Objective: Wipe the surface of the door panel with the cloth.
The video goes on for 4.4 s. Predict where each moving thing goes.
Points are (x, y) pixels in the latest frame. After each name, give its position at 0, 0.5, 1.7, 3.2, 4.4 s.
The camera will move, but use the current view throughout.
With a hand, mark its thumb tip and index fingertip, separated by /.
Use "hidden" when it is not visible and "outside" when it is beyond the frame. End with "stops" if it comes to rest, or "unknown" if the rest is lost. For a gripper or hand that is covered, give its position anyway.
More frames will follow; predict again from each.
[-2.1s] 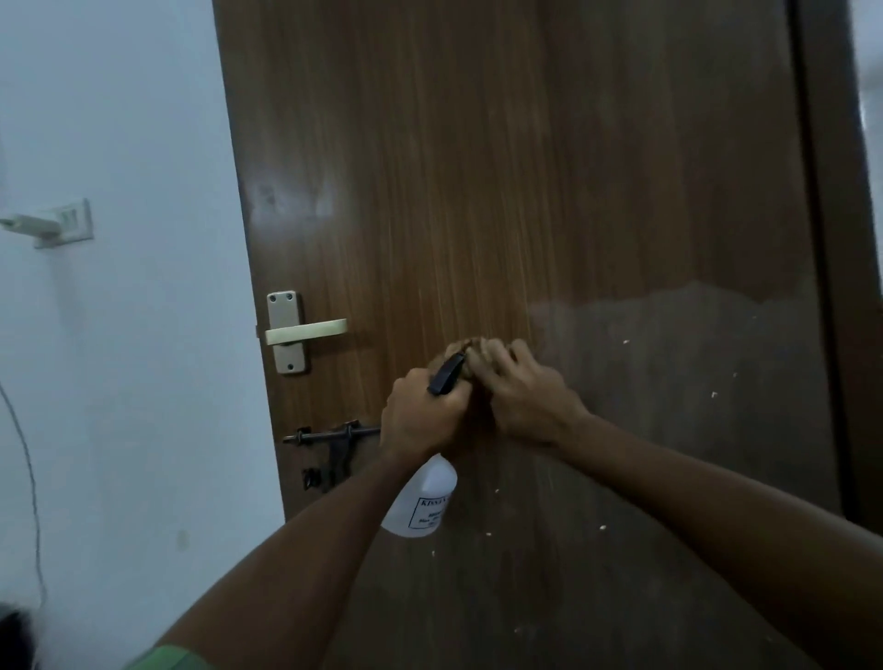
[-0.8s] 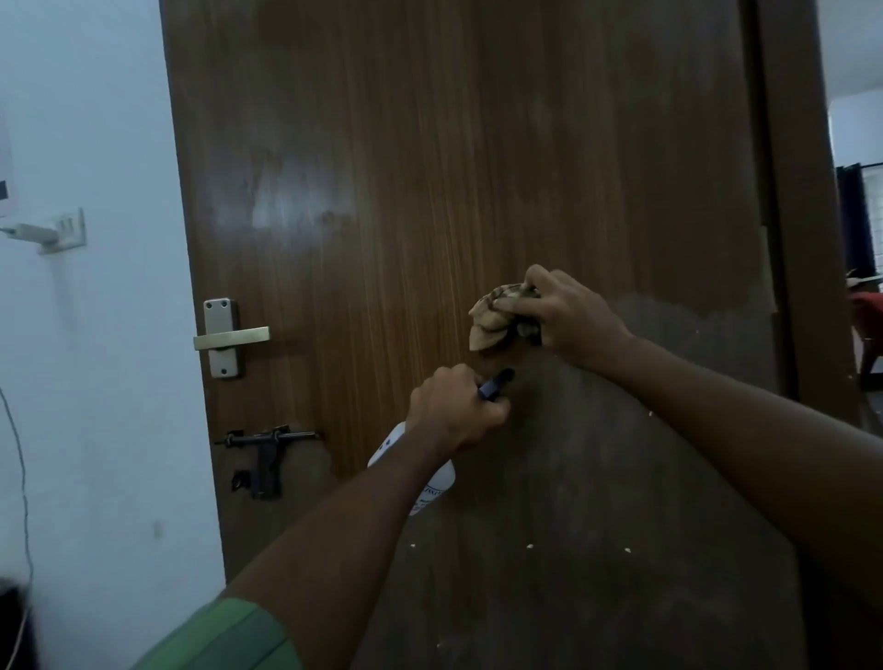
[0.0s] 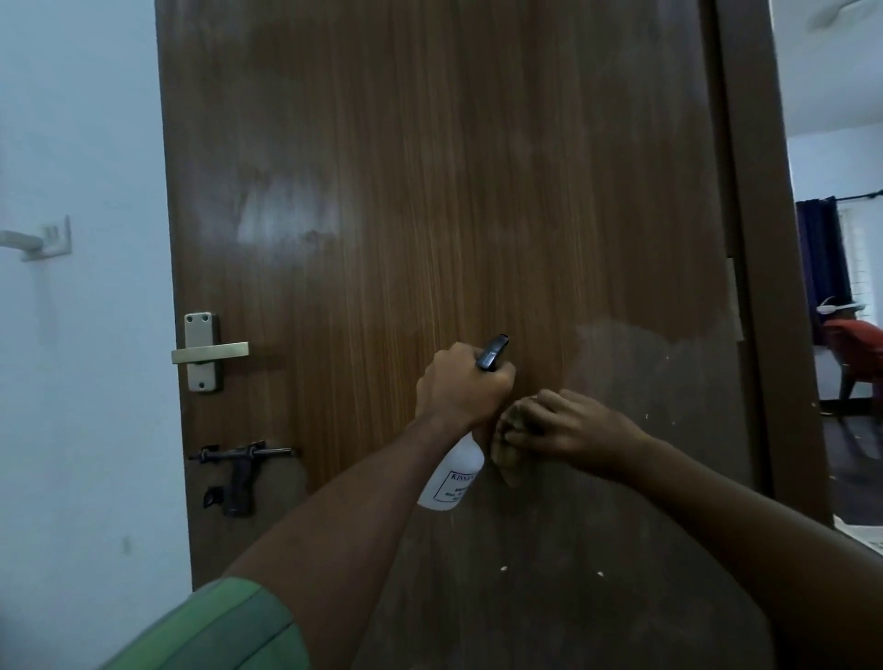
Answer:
white spray bottle with black trigger: (455, 449) (483, 456) (564, 444) (631, 443) (608, 540)
tan checked cloth: (515, 437) (557, 394) (642, 356) (701, 397) (680, 423)
left hand: (503, 365)/(494, 388) (533, 372)/(525, 392) (619, 362)/(605, 382) (683, 369)/(676, 389) (665, 464)/(651, 478)
right hand: (545, 438)/(512, 429) (582, 392)/(549, 384) (665, 372)/(631, 352) (733, 413)/(714, 384) (705, 437)/(700, 411)

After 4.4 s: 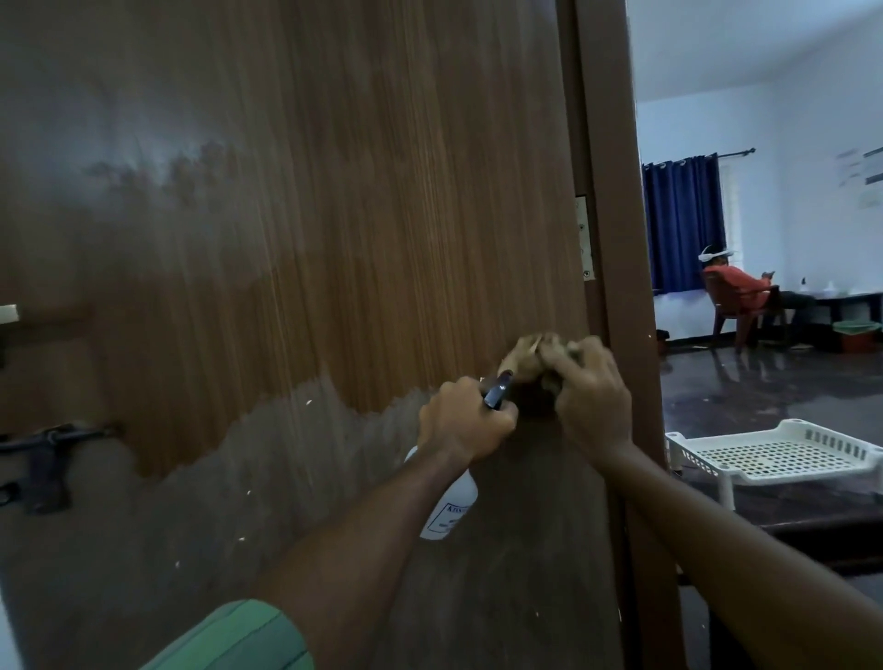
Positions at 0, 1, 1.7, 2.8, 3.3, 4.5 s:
white spray bottle with black trigger: (455, 482) (354, 504) (288, 522) (204, 533) (160, 542) outside
tan checked cloth: (533, 362) (445, 377) (377, 378) (316, 440) (282, 362) (170, 397)
left hand: (511, 403)/(498, 418) (415, 416)/(398, 439) (347, 428)/(335, 450) (273, 430)/(256, 455) (233, 435)/(209, 467) (80, 489)/(42, 527)
right hand: (554, 374)/(550, 349) (467, 396)/(453, 371) (398, 395)/(383, 364) (345, 447)/(299, 428) (306, 373)/(284, 350) (196, 424)/(180, 398)

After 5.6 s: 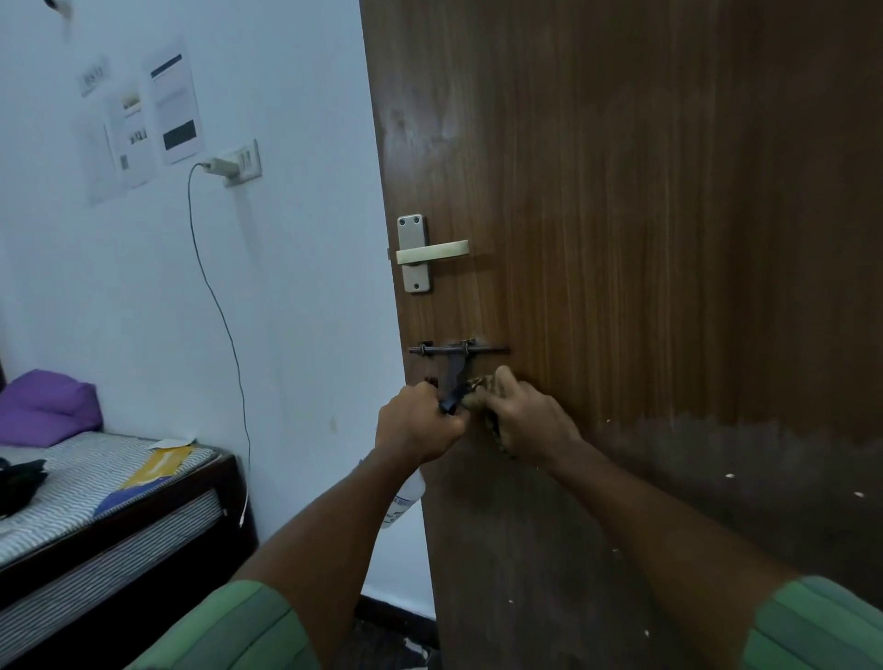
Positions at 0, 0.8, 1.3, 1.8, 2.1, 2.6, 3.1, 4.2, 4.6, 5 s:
white spray bottle with black trigger: (410, 477) (406, 485) (407, 471) (390, 469) (400, 460) (411, 441) (409, 436) (388, 421) (370, 433) (350, 454)
tan checked cloth: (484, 401) (489, 382) (453, 364) (441, 369) (450, 399) (471, 386) (474, 394) (440, 351) (437, 303) (412, 372)
dark metal door bolt with hasp: (458, 359) (458, 359) (458, 359) (458, 359) (458, 359) (455, 356) (450, 354) (437, 315) (440, 338) (440, 338)
left hand: (464, 404)/(445, 422) (445, 403)/(432, 422) (432, 389)/(424, 417) (420, 387)/(415, 415) (426, 377)/(421, 407) (429, 369)/(433, 381) (415, 363)/(425, 378) (427, 341)/(414, 368) (413, 354)/(400, 384) (385, 381)/(375, 404)
right hand: (493, 411)/(481, 391) (508, 389)/(498, 365) (470, 378)/(463, 352) (466, 393)/(453, 364) (469, 424)/(458, 404) (495, 410)/(484, 389) (499, 411)/(480, 384) (460, 359)/(443, 345) (462, 312)/(450, 294) (419, 368)/(424, 368)

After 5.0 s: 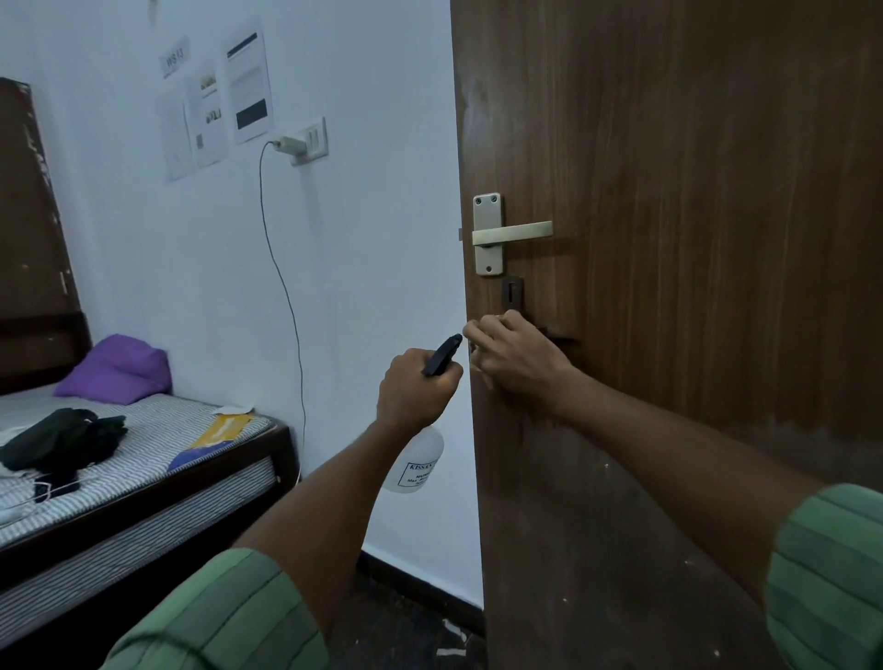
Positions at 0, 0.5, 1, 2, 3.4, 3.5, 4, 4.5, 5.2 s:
white spray bottle with black trigger: (418, 437) (419, 440) (413, 472) (428, 521) (476, 524) (481, 525) (503, 516) (532, 537) (558, 524)
tan checked cloth: (479, 358) (495, 362) (506, 396) (485, 393) (552, 419) (548, 480) (595, 431) (600, 458) (638, 451)
left hand: (457, 365)/(443, 388) (457, 364)/(445, 392) (451, 396)/(439, 419) (468, 450)/(455, 474) (516, 451)/(505, 475) (521, 455)/(512, 478) (550, 447)/(537, 470) (579, 464)/(568, 488) (606, 457)/(594, 479)
right hand: (486, 355)/(491, 355) (478, 396)/(475, 385) (507, 409)/(503, 404) (520, 405)/(493, 392) (576, 443)/(555, 424) (576, 494)/(557, 486) (621, 460)/(598, 436) (639, 478)/(610, 461) (666, 480)/(643, 459)

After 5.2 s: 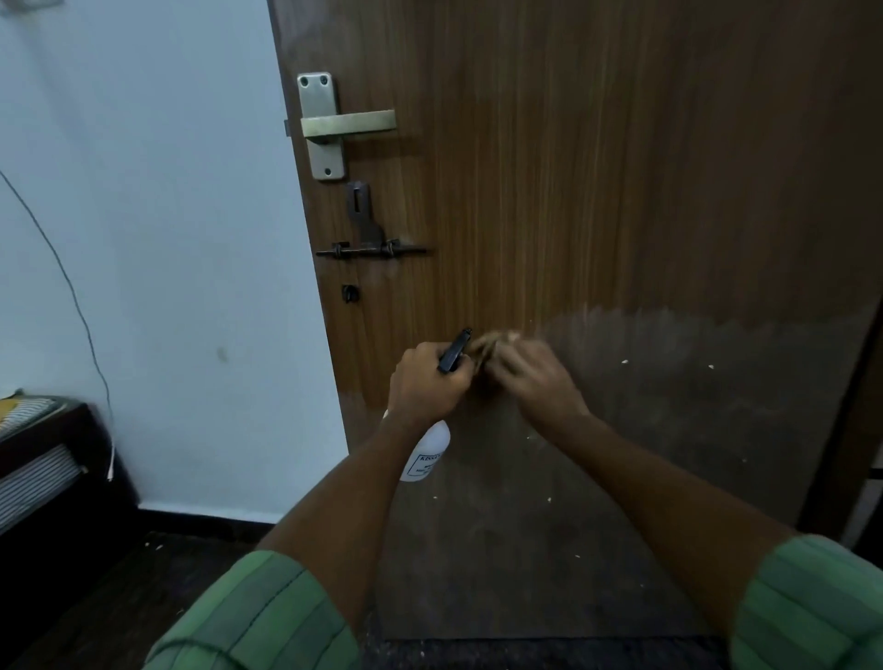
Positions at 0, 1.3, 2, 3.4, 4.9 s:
white spray bottle with black trigger: (426, 428) (534, 407) (592, 406) (662, 398) (773, 389)
tan checked cloth: (490, 351) (582, 379) (632, 342) (716, 352) (799, 381)
left hand: (464, 359)/(455, 380) (563, 342)/(561, 362) (616, 340)/(617, 360) (694, 336)/(696, 355) (821, 329)/(819, 347)
right hand: (513, 372)/(494, 357) (614, 399)/(590, 386) (652, 370)/(637, 350) (722, 376)/(724, 346) (797, 407)/(803, 379)

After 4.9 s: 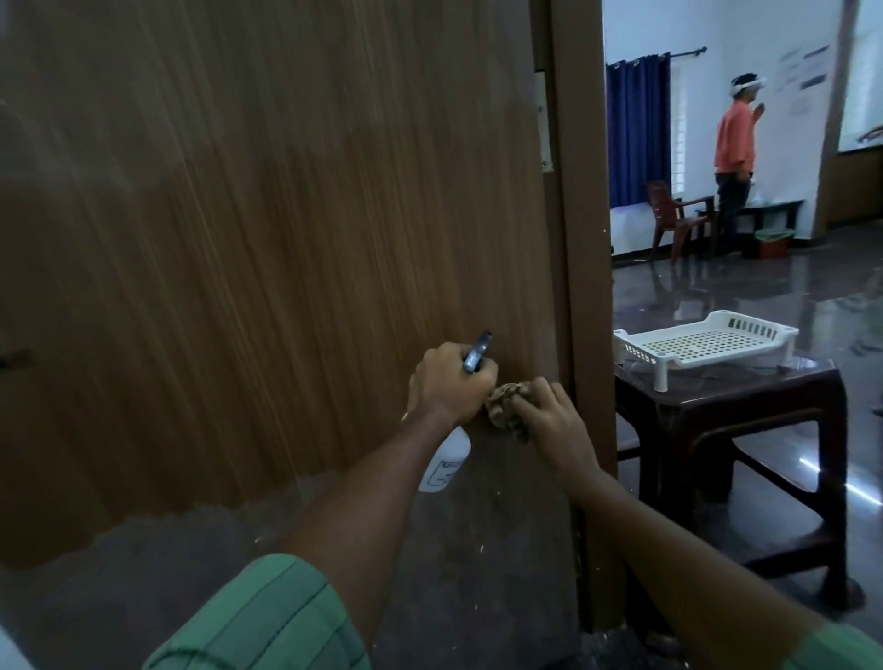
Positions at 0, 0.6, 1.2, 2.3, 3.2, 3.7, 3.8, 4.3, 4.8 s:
white spray bottle with black trigger: (447, 437) (485, 442) (493, 532) (483, 539) (431, 551) (397, 557) (381, 568) (306, 582) (244, 620)
tan checked cloth: (508, 407) (536, 305) (537, 369) (537, 429) (477, 403) (453, 465) (447, 498) (385, 476) (341, 461)
left hand: (483, 364)/(477, 385) (518, 370)/(514, 390) (528, 457)/(522, 475) (507, 466)/(502, 495) (452, 476)/(443, 507) (420, 480)/(415, 508) (408, 489)/(400, 518) (341, 503)/(336, 520) (287, 530)/(275, 560)
right hand: (512, 433)/(508, 406) (559, 322)/(544, 305) (567, 381)/(542, 361) (551, 445)/(543, 431) (495, 419)/(484, 402) (456, 482)/(452, 459) (459, 514)/(450, 496) (399, 488)/(386, 469) (355, 478)/(351, 454)

